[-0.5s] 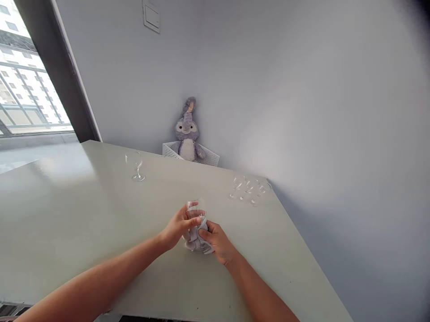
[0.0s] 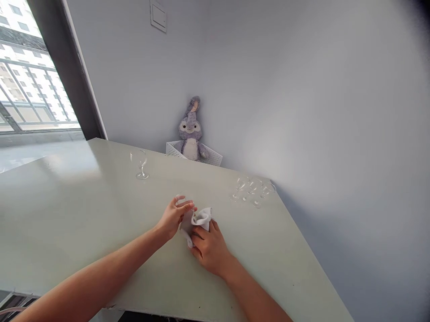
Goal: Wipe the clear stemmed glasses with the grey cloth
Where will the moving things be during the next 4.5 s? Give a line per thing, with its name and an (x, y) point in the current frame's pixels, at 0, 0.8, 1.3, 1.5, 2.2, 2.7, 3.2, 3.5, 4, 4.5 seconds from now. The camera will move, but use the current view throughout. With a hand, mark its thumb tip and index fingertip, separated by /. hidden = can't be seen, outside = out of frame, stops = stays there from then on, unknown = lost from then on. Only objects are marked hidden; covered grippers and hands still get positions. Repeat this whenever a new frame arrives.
grey cloth: (198, 224) (202, 278) (212, 269) (208, 268) (210, 230) (211, 237) (211, 245) (207, 245) (203, 230) (208, 228)
clear stemmed glass: (185, 212) (216, 194) (241, 190) (242, 191) (237, 196) stops
clear stemmed glass: (140, 165) (140, 165) (140, 165) (140, 165) (140, 165) (143, 164) (180, 172) (198, 198) (196, 214) (192, 200)
left hand: (192, 203)/(186, 197) (220, 201)/(213, 184) (242, 200)/(236, 184) (241, 203)/(235, 184) (150, 168)/(128, 166) (153, 167)/(133, 162) (189, 176)/(185, 172) (198, 209)/(197, 201) (185, 216)/(190, 214) (188, 202)/(189, 198)
right hand: (191, 246)/(191, 243) (203, 262)/(198, 264) (230, 273)/(216, 274) (229, 275)/(219, 273) (225, 214)/(219, 217) (219, 213)/(214, 219) (221, 215)/(215, 218) (215, 223)/(216, 228) (217, 233)/(212, 236) (222, 222)/(217, 226)

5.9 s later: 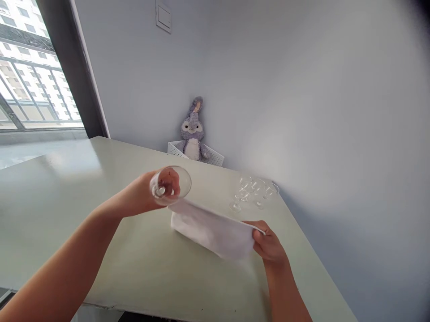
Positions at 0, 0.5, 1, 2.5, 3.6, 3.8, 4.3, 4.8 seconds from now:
grey cloth: (214, 232) (197, 230) (192, 230) (186, 206) (206, 221) (207, 225) (206, 219) (205, 217)
clear stemmed glass: (171, 184) (191, 174) (170, 204) (189, 192) (201, 211) (196, 218) (202, 209) (205, 208)
left hand: (174, 197)/(173, 191) (186, 185)/(186, 179) (163, 215)/(167, 207) (190, 198)/(189, 184) (201, 220)/(200, 219) (200, 218)/(193, 229) (202, 214)/(197, 215) (201, 212)/(203, 202)
right hand: (252, 231)/(246, 242) (239, 208)/(236, 216) (221, 242)/(217, 239) (191, 206)/(191, 185) (209, 225)/(203, 226) (211, 229)/(206, 233) (211, 216)/(205, 215) (214, 207)/(209, 211)

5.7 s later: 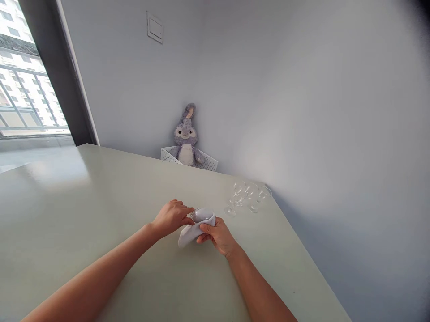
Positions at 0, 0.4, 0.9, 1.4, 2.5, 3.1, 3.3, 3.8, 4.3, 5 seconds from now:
grey cloth: (197, 227) (202, 221) (210, 212) (200, 208) (211, 211) (203, 221) (209, 219) (210, 222) (203, 215) (209, 225)
clear stemmed glass: (197, 216) (195, 220) (191, 213) (191, 212) (206, 208) (202, 201) (198, 201) (192, 199) (198, 202) (189, 194)
left hand: (196, 221)/(191, 218) (192, 224)/(179, 231) (189, 214)/(188, 224) (185, 214)/(183, 217) (198, 215)/(197, 198) (195, 217)/(192, 195) (193, 215)/(194, 196) (191, 213)/(195, 202) (193, 218)/(197, 202) (187, 207)/(191, 197)
right hand: (201, 223)/(196, 223) (202, 231)/(199, 234) (212, 220)/(204, 210) (198, 231)/(196, 212) (216, 214)/(213, 210) (203, 222)/(202, 218) (210, 217)/(210, 218) (211, 218)/(212, 219) (214, 212)/(204, 210) (221, 206)/(217, 214)

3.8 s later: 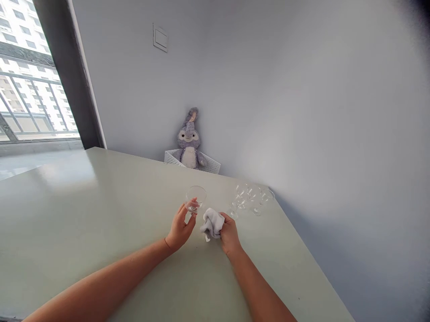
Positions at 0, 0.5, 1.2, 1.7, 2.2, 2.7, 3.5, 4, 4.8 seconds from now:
grey cloth: (212, 224) (206, 217) (212, 227) (195, 223) (204, 246) (208, 214) (184, 262) (186, 259) (183, 244)
clear stemmed glass: (195, 201) (201, 204) (192, 196) (202, 202) (196, 206) (193, 196) (207, 207) (254, 210) (253, 209)
left hand: (194, 215)/(198, 204) (196, 220)/(200, 205) (190, 209)/(193, 199) (199, 215)/(203, 205) (202, 208)/(204, 199) (200, 194)/(190, 190) (218, 215)/(211, 198) (196, 224)/(196, 222) (190, 228)/(192, 225)
right hand: (213, 220)/(214, 222) (216, 214)/(206, 212) (224, 208)/(219, 216) (198, 214)/(197, 212) (199, 224)/(201, 230) (214, 206)/(208, 206) (215, 225)/(213, 225) (252, 218)/(254, 229) (255, 224)/(254, 227)

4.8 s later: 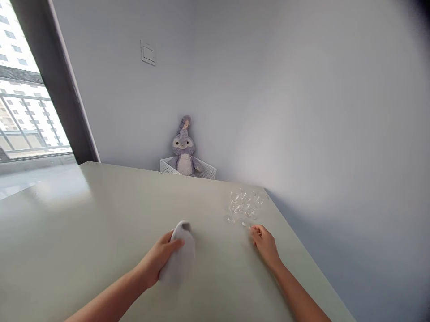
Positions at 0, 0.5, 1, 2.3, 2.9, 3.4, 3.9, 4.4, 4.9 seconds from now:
grey cloth: (179, 255) (190, 230) (203, 219) (71, 199) (210, 264) (120, 237) (221, 276) (226, 286) (203, 287)
clear stemmed glass: (232, 209) (232, 209) (232, 209) (232, 209) (232, 209) (232, 209) (232, 209) (232, 209) (223, 208)
left hand: (184, 238)/(187, 235) (170, 223)/(166, 209) (215, 227)/(213, 212) (98, 194)/(86, 192) (212, 285)/(220, 253) (135, 234)/(136, 225) (201, 245)/(207, 236) (219, 219)/(216, 207) (225, 212)/(224, 208)
right hand: (251, 228)/(250, 230) (261, 232)/(257, 237) (260, 231)/(257, 236) (266, 228)/(262, 231) (266, 231)/(262, 235) (261, 229)/(258, 233) (214, 262)/(209, 254) (228, 278)/(223, 264) (214, 255)/(207, 258)

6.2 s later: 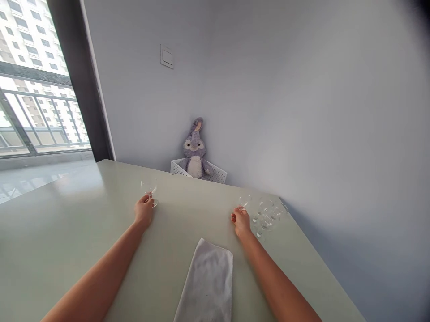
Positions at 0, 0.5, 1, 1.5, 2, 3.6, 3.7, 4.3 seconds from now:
clear stemmed glass: (261, 224) (261, 224) (261, 224) (261, 224) (247, 220) hidden (167, 198) (162, 198)
clear stemmed glass: (243, 206) (186, 194) (172, 190) stops
right hand: (233, 209)/(236, 205) (180, 202)/(181, 200) (170, 207)/(174, 194) (264, 241)/(268, 238) (245, 231)/(247, 220) unknown

